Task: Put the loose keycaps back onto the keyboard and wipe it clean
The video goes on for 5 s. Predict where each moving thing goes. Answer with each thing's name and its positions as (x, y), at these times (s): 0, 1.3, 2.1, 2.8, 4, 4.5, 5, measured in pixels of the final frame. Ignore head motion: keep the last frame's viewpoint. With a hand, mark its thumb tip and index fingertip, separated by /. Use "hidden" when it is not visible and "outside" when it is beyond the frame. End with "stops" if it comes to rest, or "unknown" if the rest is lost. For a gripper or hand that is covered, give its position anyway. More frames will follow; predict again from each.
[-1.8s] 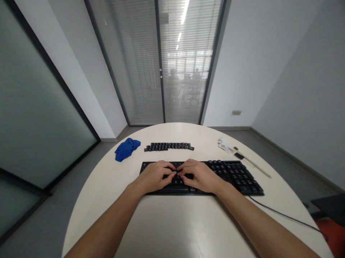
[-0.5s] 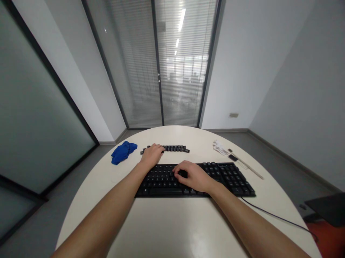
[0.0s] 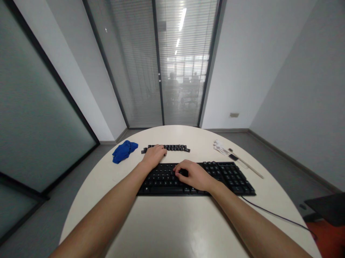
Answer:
black keycap: (165, 154) (166, 173) (171, 172) (168, 171) hidden hidden hidden
left hand: (163, 155)/(165, 156) (164, 174)/(168, 172) (166, 175)/(172, 175) (163, 172)/(168, 171) (162, 187)/(168, 173) (163, 190)/(169, 173) (163, 190)/(172, 180)
right hand: (178, 174)/(176, 175) (177, 174)/(174, 174) (176, 174)/(174, 174) (176, 177)/(167, 175) (176, 178)/(167, 175) (168, 184)/(168, 177) (168, 183)/(167, 178)

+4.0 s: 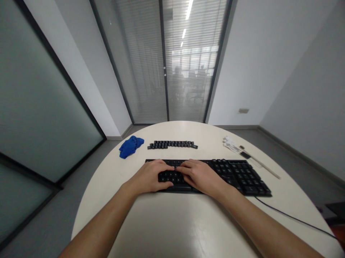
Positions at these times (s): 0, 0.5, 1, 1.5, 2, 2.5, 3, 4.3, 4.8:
black keycap: (166, 148) (166, 148) (166, 148) (166, 148) (166, 147) (167, 150) (170, 164) (171, 169) (171, 169)
left hand: (170, 184)/(176, 170) (171, 187)/(177, 170) (171, 187)/(180, 177) (162, 159)/(165, 155) (165, 149)/(169, 147) (166, 150)/(169, 152) (168, 165)/(171, 162) (169, 169)/(172, 167) (169, 170)/(173, 169)
right hand: (184, 175)/(175, 171) (175, 181)/(176, 174) stops

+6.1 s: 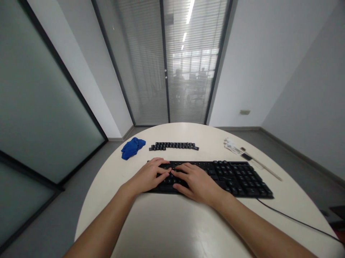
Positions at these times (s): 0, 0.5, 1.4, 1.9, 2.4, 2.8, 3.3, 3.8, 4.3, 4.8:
black keycap: (164, 149) (164, 149) (167, 149) (169, 161) (168, 169) stops
left hand: (169, 174)/(174, 176) (168, 166)/(171, 167) (165, 151)/(169, 150) (168, 163)/(171, 160) (166, 169)/(169, 167) (167, 171)/(171, 168) (167, 171)/(172, 170) (166, 171)/(171, 167) (167, 171)/(174, 165) (167, 166)/(169, 161)

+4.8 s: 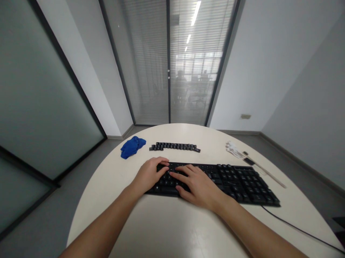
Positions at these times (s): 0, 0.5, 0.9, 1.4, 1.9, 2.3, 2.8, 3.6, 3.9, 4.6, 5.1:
black keycap: (162, 149) (162, 149) (162, 149) (162, 149) (163, 149) (168, 152) (163, 166) (165, 171) stops
left hand: (167, 167)/(170, 162) (167, 169)/(168, 163) (167, 170)/(169, 165) (161, 157)/(163, 154) (162, 151)/(166, 149) (167, 154)/(173, 151) (162, 168)/(165, 166) (163, 171)/(166, 172) (164, 172)/(167, 172) (163, 173)/(168, 174) (165, 173)/(166, 175)

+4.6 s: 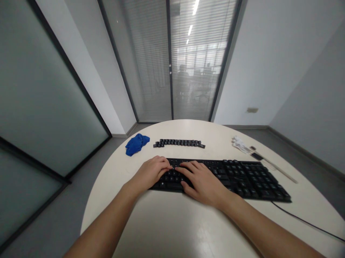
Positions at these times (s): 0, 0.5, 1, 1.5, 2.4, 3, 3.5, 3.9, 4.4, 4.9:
black keycap: (162, 145) (162, 145) (162, 145) (162, 145) (162, 145) (162, 145) (162, 145) (162, 145) (163, 146) (167, 152)
left hand: (168, 169)/(173, 170) (169, 169)/(171, 171) (169, 165)/(171, 164) (169, 165)/(169, 162) (167, 165)/(168, 156) (166, 162)/(167, 156) (158, 155)/(159, 152) (159, 149)/(161, 145) (162, 147)/(166, 145) (166, 153)/(170, 153)
right hand: (182, 182)/(174, 169) (182, 183)/(173, 168) (182, 182)/(172, 169) (175, 191)/(170, 170) stops

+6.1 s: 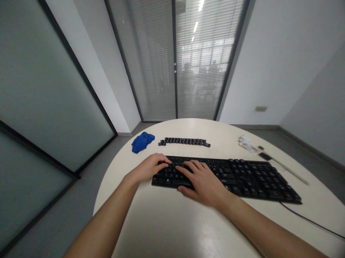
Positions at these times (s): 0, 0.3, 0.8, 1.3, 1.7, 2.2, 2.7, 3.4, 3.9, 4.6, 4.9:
left hand: (167, 164)/(172, 165) (168, 165)/(174, 167) (170, 163)/(172, 163) (169, 162)/(170, 156) (168, 163)/(167, 152) (167, 158)/(168, 156) (166, 169)/(167, 171) (164, 170)/(167, 172) (165, 158)/(166, 161) (163, 148)/(167, 143) (165, 146)/(168, 143)

